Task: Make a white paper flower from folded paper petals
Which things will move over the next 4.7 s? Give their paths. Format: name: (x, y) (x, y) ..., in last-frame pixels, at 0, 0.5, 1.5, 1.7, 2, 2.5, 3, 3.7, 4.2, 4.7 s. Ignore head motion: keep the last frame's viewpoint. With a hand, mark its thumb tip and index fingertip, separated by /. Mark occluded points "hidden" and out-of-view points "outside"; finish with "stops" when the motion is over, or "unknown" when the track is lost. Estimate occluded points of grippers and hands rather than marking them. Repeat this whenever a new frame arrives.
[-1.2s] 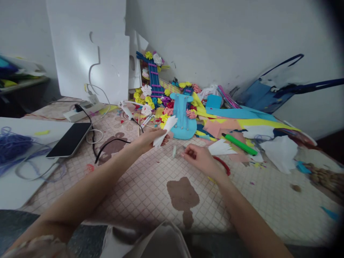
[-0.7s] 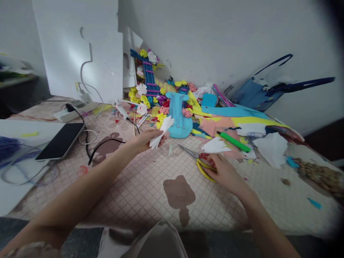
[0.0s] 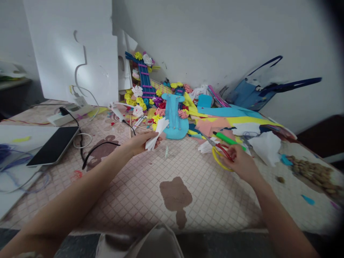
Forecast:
white folded paper flower: (157, 134) (157, 134) (162, 141) (167, 145) (169, 147) (171, 145) (169, 149) (170, 155) (167, 158) (170, 156)
left hand: (159, 135)/(159, 136) (159, 134)/(159, 136) (165, 142)/(165, 143) (170, 145)/(168, 147) (173, 147)/(170, 150) (172, 148)/(169, 152) (172, 147)/(168, 155) (144, 136)/(143, 140) (139, 130)/(141, 131) (149, 138)/(148, 140)
right hand: (221, 158)/(228, 153) (188, 150)/(188, 151) (204, 139)/(205, 140) (177, 146)/(174, 146) (167, 139)/(168, 143) (178, 134)/(173, 137) (175, 139)/(170, 145) (169, 148)/(169, 153) (166, 151)/(166, 157) (169, 149)/(168, 153)

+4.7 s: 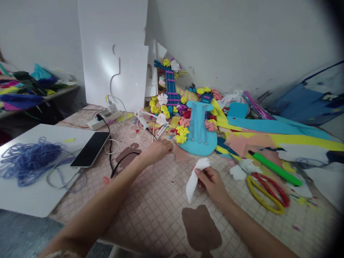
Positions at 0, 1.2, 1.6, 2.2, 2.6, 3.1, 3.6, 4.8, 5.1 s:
white folded paper flower: (196, 178) (192, 171) (191, 172) (192, 177) (189, 173) (189, 171) (190, 169) (189, 173) (191, 174)
thin wooden stick: (175, 144) hidden (202, 163) (203, 162) hidden hidden hidden (201, 164) (203, 164)
left hand: (172, 152)/(171, 153) (195, 172)/(190, 167) unknown
right hand: (195, 169)/(193, 173) (202, 166)/(200, 166) (197, 173)/(198, 163) (199, 174)/(195, 172) (195, 183)/(192, 166) (194, 179)/(191, 170) (195, 174)/(191, 170) (193, 176)/(189, 174) (193, 177)/(188, 175)

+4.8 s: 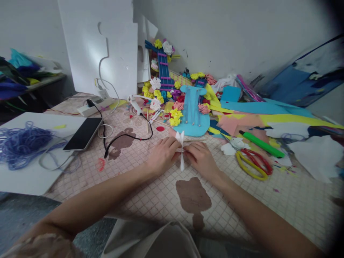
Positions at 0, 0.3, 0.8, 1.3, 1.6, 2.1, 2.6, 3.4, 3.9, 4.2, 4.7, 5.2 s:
white folded paper flower: (182, 150) (183, 151) (182, 151) (179, 155) (179, 156) (181, 155) stops
thin wooden stick: (193, 141) (195, 141) (194, 141) (188, 142) (188, 142) (188, 143) (189, 142) (188, 142) (195, 141) (195, 141) (186, 141) (184, 134)
left hand: (179, 153)/(181, 150) (179, 154)/(184, 148) (179, 153)/(181, 151) (179, 156)/(179, 155) (178, 156)/(178, 157) (179, 156)/(179, 155) (179, 155)/(178, 155) (174, 151)/(174, 154) (176, 155)/(181, 152) (178, 154)/(178, 155) stops
right hand: (185, 153)/(182, 152) (185, 153)/(181, 152) (186, 153)/(182, 153) (182, 157)/(182, 157) (182, 157)/(183, 159) (183, 156)/(182, 158) (182, 156)/(184, 159) (187, 152)/(186, 156) (183, 156)/(180, 155) (181, 155)/(182, 157) (191, 146)/(189, 146) (191, 137)/(189, 140)

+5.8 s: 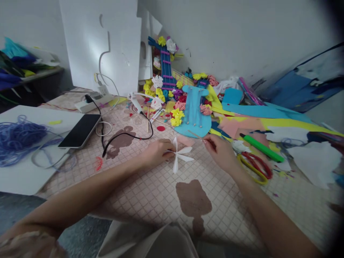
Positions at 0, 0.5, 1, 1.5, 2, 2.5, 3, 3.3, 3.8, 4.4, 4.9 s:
thin wooden stick: (197, 135) (193, 130) (168, 122) (158, 131) (178, 127) (177, 159) (179, 157) (181, 161) (183, 165) (181, 170) (181, 172)
small pink paper piece: (185, 140) (188, 134) (163, 130) (160, 128) (163, 130) stops
left hand: (174, 153)/(176, 154) (174, 155)/(175, 156) (174, 156)/(176, 156) (173, 156)/(175, 156) (174, 156)/(176, 155) (176, 156)/(176, 154) (159, 140)/(167, 142) (170, 157)/(177, 156) (174, 172)/(177, 166) (175, 170)/(175, 170) (174, 170)/(172, 171)
right hand: (204, 143)/(202, 144) (192, 135)/(190, 137) (174, 127)/(167, 123) (164, 134)/(160, 135) (184, 133)/(182, 134) (187, 161)/(183, 160) (189, 159)/(186, 159) (188, 163)/(187, 164) (186, 168)/(186, 169) (184, 172)/(185, 173) (185, 173)/(184, 171)

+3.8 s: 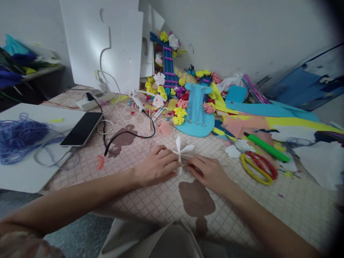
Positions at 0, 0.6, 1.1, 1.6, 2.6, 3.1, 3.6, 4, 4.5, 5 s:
thin wooden stick: (185, 164) (184, 169) (184, 172) hidden hidden hidden hidden (182, 169) stops
left hand: (177, 172)/(180, 166) (178, 170)/(177, 170) (177, 169)/(175, 171) (178, 169)/(176, 169) (181, 168)/(181, 169) (181, 170)/(180, 169) (181, 170)/(179, 169) stops

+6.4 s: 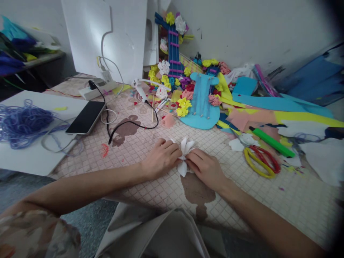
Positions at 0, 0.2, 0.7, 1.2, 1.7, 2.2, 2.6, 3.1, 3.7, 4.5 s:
thin wooden stick: (183, 158) (183, 159) (183, 158) (183, 157) (183, 158) (182, 158) (183, 158) (184, 158) (188, 159) (203, 144)
right hand: (188, 160)/(186, 161) (188, 160)/(187, 162) (187, 161)/(186, 161) (186, 160)/(186, 162) (185, 162)/(186, 162) (185, 161)/(186, 162) (185, 161)/(188, 165) (188, 161)/(187, 162) (199, 161)/(197, 163) (212, 148)/(210, 145)

